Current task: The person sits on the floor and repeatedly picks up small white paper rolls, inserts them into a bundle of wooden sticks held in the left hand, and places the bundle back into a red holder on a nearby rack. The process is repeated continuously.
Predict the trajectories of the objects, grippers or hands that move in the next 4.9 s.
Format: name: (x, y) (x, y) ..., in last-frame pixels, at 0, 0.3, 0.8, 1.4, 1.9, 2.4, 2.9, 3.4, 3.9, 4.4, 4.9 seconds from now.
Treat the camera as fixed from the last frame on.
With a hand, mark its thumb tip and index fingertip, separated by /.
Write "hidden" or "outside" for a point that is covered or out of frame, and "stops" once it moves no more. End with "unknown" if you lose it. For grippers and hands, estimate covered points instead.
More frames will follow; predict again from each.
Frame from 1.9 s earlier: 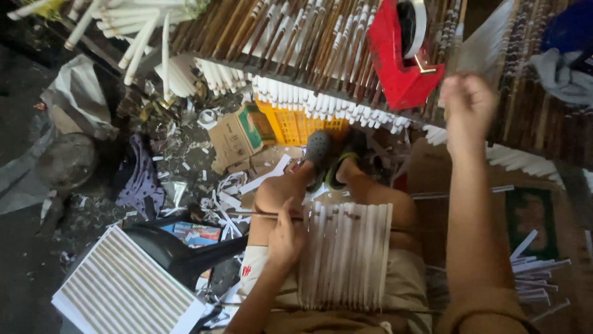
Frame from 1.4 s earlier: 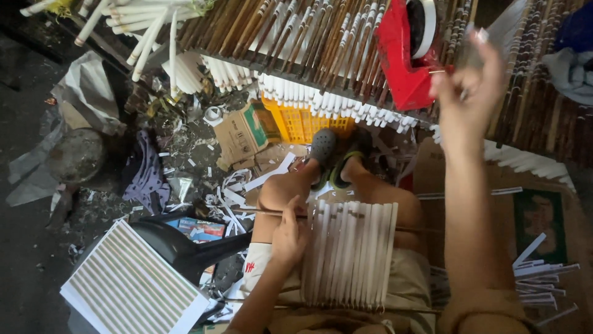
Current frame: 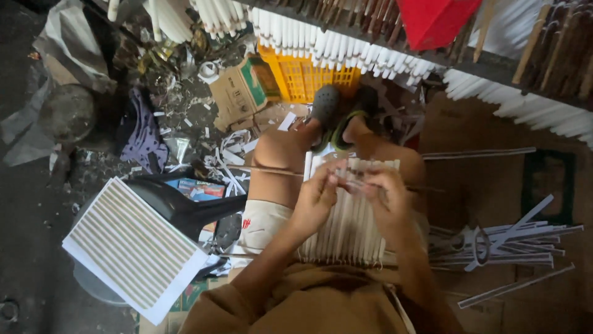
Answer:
small taped paper label: (354, 182) (411, 184) (396, 182) (384, 188) (370, 183) (364, 178) (344, 187) (356, 192) hidden hidden hidden
small taped paper label: hidden hidden hidden hidden hidden hidden hidden hidden (343, 177) (349, 186) (418, 191)
left hand: (331, 175)/(343, 167) (331, 210)/(332, 206) (341, 191)/(343, 187) (346, 204)/(345, 184) (355, 200)/(355, 179) (358, 198)/(357, 187) (352, 212)/(348, 195) (351, 201)/(359, 201) (331, 169)/(342, 149) (332, 171)/(350, 165) (370, 203)/(375, 183)
right hand: (364, 184)/(366, 182) (418, 187)/(416, 195) (400, 187)/(399, 190) (392, 190)/(393, 190) (380, 186)/(385, 186) (359, 184)/(366, 180) (346, 193)/(353, 191) (332, 201)/(361, 140) (342, 201)/(364, 152) (352, 195)/(361, 163) (436, 192)/(430, 190)

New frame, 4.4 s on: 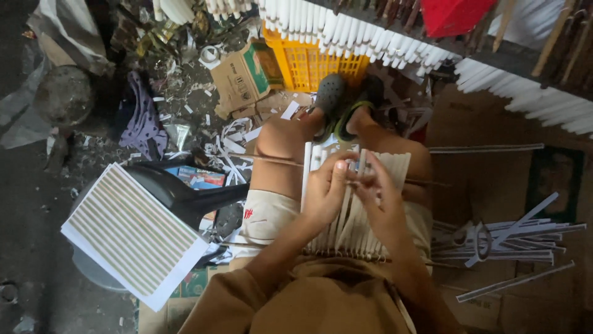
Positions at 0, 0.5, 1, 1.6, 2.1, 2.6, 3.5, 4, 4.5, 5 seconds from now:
small taped paper label: (356, 175) (425, 182) (416, 175) (398, 188) (397, 189) hidden hidden hidden hidden hidden
small taped paper label: hidden hidden hidden hidden hidden hidden hidden hidden (368, 170) (396, 164)
left hand: (339, 159)/(358, 154) (375, 193)/(381, 173) (406, 197)/(411, 173) (404, 208)/(403, 191) (389, 197)/(387, 207) (335, 168)/(339, 186) (337, 170)/(341, 189) (347, 157)/(338, 140) (359, 160)/(381, 144) (378, 167)/(378, 164)
right hand: (358, 185)/(369, 152) (444, 183)/(437, 181) (419, 176)/(423, 169) (402, 185)/(403, 182) (363, 203)/(377, 147) outside outside (416, 142)/(404, 160) (353, 184)/(359, 190) (403, 170)/(406, 175)

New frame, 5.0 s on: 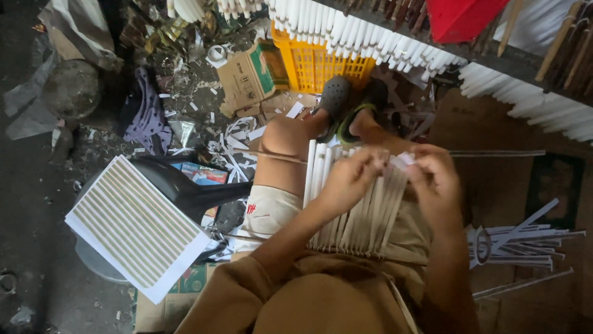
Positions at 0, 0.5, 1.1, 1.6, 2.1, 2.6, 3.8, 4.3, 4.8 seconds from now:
small taped paper label: (401, 161) (404, 168) (396, 168) (393, 168) (371, 176) (377, 183) hidden hidden hidden
left hand: (384, 163)/(383, 161) (362, 184)/(364, 174) (382, 186)/(388, 167) (394, 188)/(387, 168) (375, 196)/(372, 180) (366, 194)/(384, 177) (368, 174)/(373, 172) (387, 191)/(387, 151) (402, 183)/(401, 170)
right hand: (408, 167)/(410, 172) (410, 171)/(411, 172) (402, 170)/(409, 171) (387, 177)/(397, 172) (375, 177)/(386, 178) (351, 202)/(376, 128) (410, 166)/(409, 164) (422, 167)/(427, 165) (402, 169)/(405, 167)

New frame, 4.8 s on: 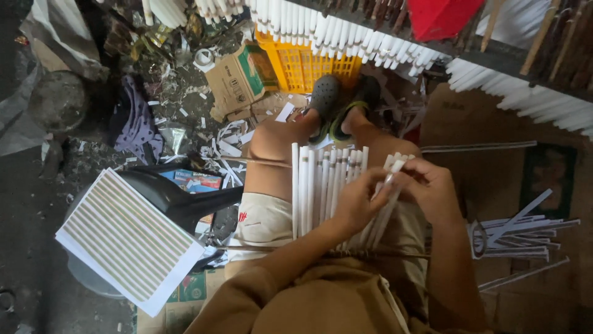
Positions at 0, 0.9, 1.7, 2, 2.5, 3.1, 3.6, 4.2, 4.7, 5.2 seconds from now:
small taped paper label: (396, 168) (375, 187) hidden hidden hidden hidden hidden hidden hidden hidden
small taped paper label: hidden hidden hidden hidden hidden (340, 161) (427, 168) (407, 172) (397, 174) (390, 183)
left hand: (392, 186)/(390, 173) (372, 195)/(378, 202) (339, 171)/(338, 188) (340, 175)/(342, 190) (340, 172)/(332, 160) (327, 149)/(342, 135) (372, 190)/(376, 186) (399, 190)/(397, 167) (404, 193)/(397, 176) (392, 193)/(395, 185)
right hand: (391, 173)/(393, 170) (350, 207)/(353, 144) (461, 12)/(460, 28) outside (469, 36)/outside (336, 177)/(345, 180) (429, 175)/(421, 181) (412, 172)/(417, 176) (395, 182)/(406, 178) (387, 191)/(395, 186)

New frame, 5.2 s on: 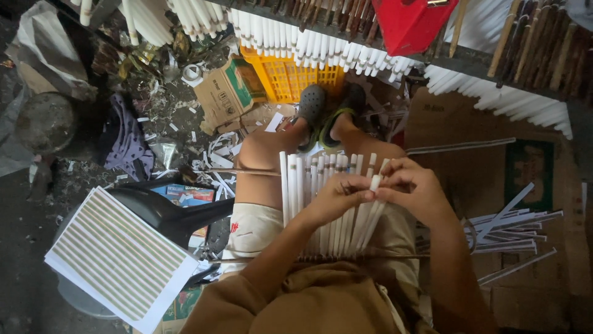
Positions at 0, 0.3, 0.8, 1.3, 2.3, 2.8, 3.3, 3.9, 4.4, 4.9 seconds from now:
small taped paper label: (375, 186) (389, 196) hidden hidden hidden hidden hidden hidden hidden hidden
small taped paper label: hidden hidden (358, 182) (358, 179) (399, 186) (419, 174) (412, 177) (412, 177) (404, 179) (384, 182)
left hand: (377, 195)/(380, 187) (382, 196)/(393, 197) (355, 171)/(360, 145) (348, 171)/(359, 156) (369, 203)/(368, 162) (373, 192)/(376, 194) (380, 189)/(382, 192) (383, 198)/(394, 168) (402, 192)/(398, 179) (391, 198)/(386, 187)
right hand: (372, 194)/(380, 188) (366, 210)/(405, 135) (349, 198)/(380, 150) (364, 187)/(367, 176) (419, 180)/(410, 184) (425, 174)/(421, 172) (421, 176)/(422, 176) (418, 178)/(426, 179) (402, 179)/(406, 173) (390, 182)/(391, 175)

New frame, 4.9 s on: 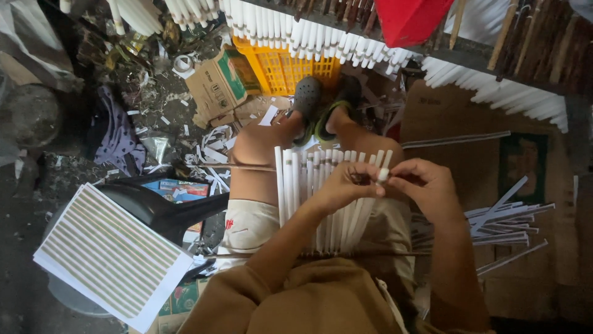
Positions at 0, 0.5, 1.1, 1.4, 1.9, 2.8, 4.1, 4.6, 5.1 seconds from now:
small taped paper label: hidden hidden hidden hidden hidden hidden (347, 177) (420, 170) (430, 175)
left hand: (390, 194)/(385, 182) (353, 156)/(360, 167) (342, 156)/(350, 160) (344, 161)/(355, 164) (343, 163)/(355, 163) (341, 160)/(350, 164) (336, 163)/(354, 155) (383, 195)/(381, 187) (381, 181)/(381, 182)
right hand: (388, 177)/(390, 171) (387, 122)/(394, 99) outside (466, 6)/(456, 34) (440, 6)/outside outside (351, 182)/(352, 188) (426, 178)/(424, 188) (434, 178)/(431, 182)

